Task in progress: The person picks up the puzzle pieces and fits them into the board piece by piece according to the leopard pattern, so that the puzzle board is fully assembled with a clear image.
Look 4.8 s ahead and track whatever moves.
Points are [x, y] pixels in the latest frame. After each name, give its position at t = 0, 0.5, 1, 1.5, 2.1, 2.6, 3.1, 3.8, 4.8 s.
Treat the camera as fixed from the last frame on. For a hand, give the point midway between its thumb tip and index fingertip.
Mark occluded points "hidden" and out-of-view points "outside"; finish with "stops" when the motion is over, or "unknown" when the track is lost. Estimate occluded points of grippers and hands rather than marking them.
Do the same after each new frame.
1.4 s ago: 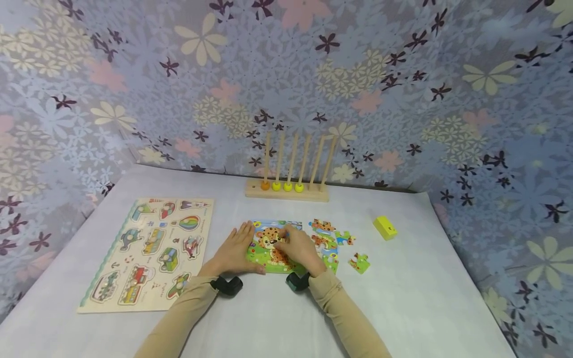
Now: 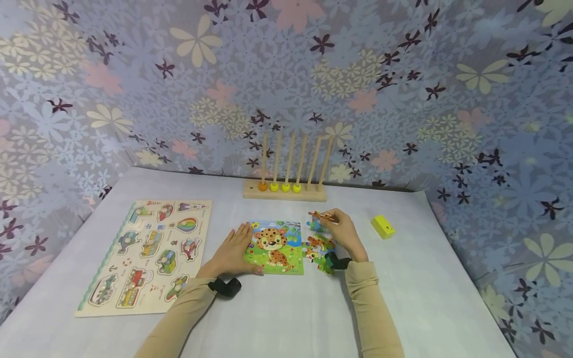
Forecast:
leopard forehead jigsaw piece: [322, 217] [319, 216] [297, 219] [273, 230] stops
blue foliage corner jigsaw piece: [317, 227] [317, 227] [317, 227] [317, 227] [317, 227] [317, 227] [317, 227] [319, 223] [292, 226]
right hand: [328, 217] [324, 217] [305, 215] [281, 223] [280, 225] [278, 224] [282, 220] [324, 223] [301, 219]

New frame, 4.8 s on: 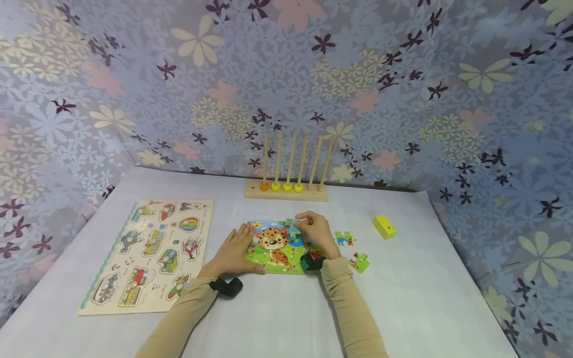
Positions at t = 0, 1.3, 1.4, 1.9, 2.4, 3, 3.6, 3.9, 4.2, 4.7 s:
blue-green tail-tip jigsaw piece: [345, 239] [345, 239] [345, 239] [345, 239] [347, 238] [337, 221] [317, 225] [314, 227] [304, 233] [294, 245]
right hand: [302, 219] [303, 223] [306, 221] [346, 216] [352, 235] [342, 221] [329, 218] [326, 219] [315, 226] [301, 238]

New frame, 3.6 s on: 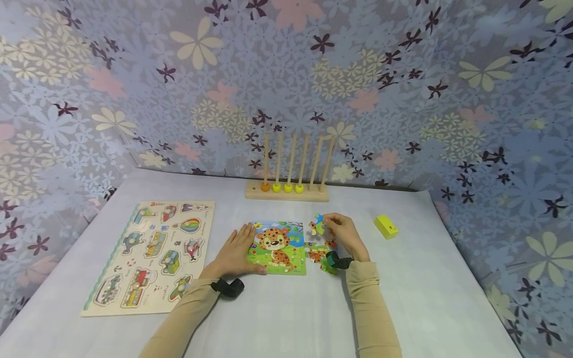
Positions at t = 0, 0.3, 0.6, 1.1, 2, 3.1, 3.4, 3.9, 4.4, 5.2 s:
blue-green tail-tip jigsaw piece: [318, 226] [315, 227] [305, 234] [295, 245] stops
leopard paws jigsaw piece: [317, 255] [317, 255] [317, 255] [317, 255] [317, 255] [327, 235] [331, 230] [325, 229] [290, 245] [280, 259]
right hand: [330, 218] [327, 219] [316, 226] [302, 239] [314, 230] [335, 232] [338, 225] [334, 222] [304, 243] [285, 256]

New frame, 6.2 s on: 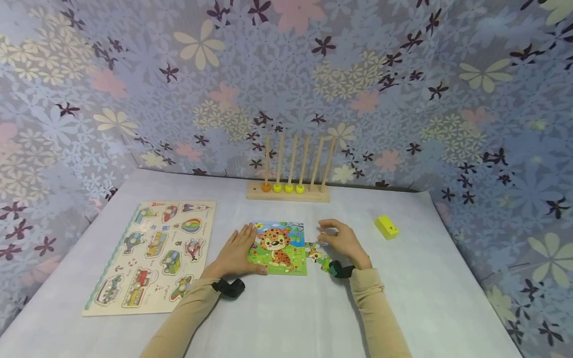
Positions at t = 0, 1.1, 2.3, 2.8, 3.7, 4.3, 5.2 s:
blue sky corner jigsaw piece: [326, 240] [332, 232] [291, 226] [264, 231] stops
right hand: [324, 229] [333, 235] [299, 219] [274, 226] [276, 224] [276, 227] [326, 238]

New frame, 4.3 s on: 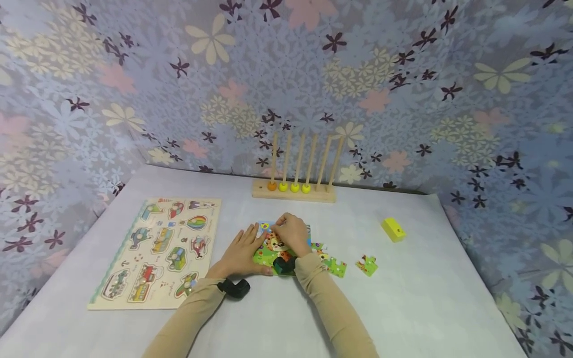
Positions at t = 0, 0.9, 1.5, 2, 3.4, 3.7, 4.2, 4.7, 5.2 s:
leopard cheek edge jigsaw piece: [320, 251] [320, 251] [325, 236] [327, 227] [270, 244] stops
right hand: [282, 227] [332, 239] [328, 240] [335, 230] [279, 240] [279, 241] [280, 240] [323, 234] [340, 257]

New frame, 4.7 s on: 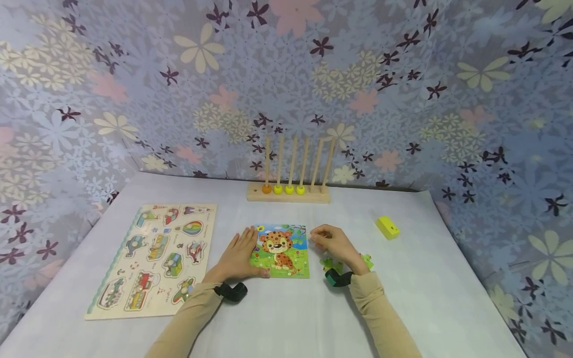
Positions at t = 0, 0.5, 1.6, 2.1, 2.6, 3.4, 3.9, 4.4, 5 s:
green grass corner jigsaw piece: [331, 266] [332, 265] [317, 246] [267, 256] [261, 262] stops
right hand: [317, 234] [336, 257] [318, 237] [275, 247] [269, 259] [306, 228] [373, 242] [371, 257] [371, 256]

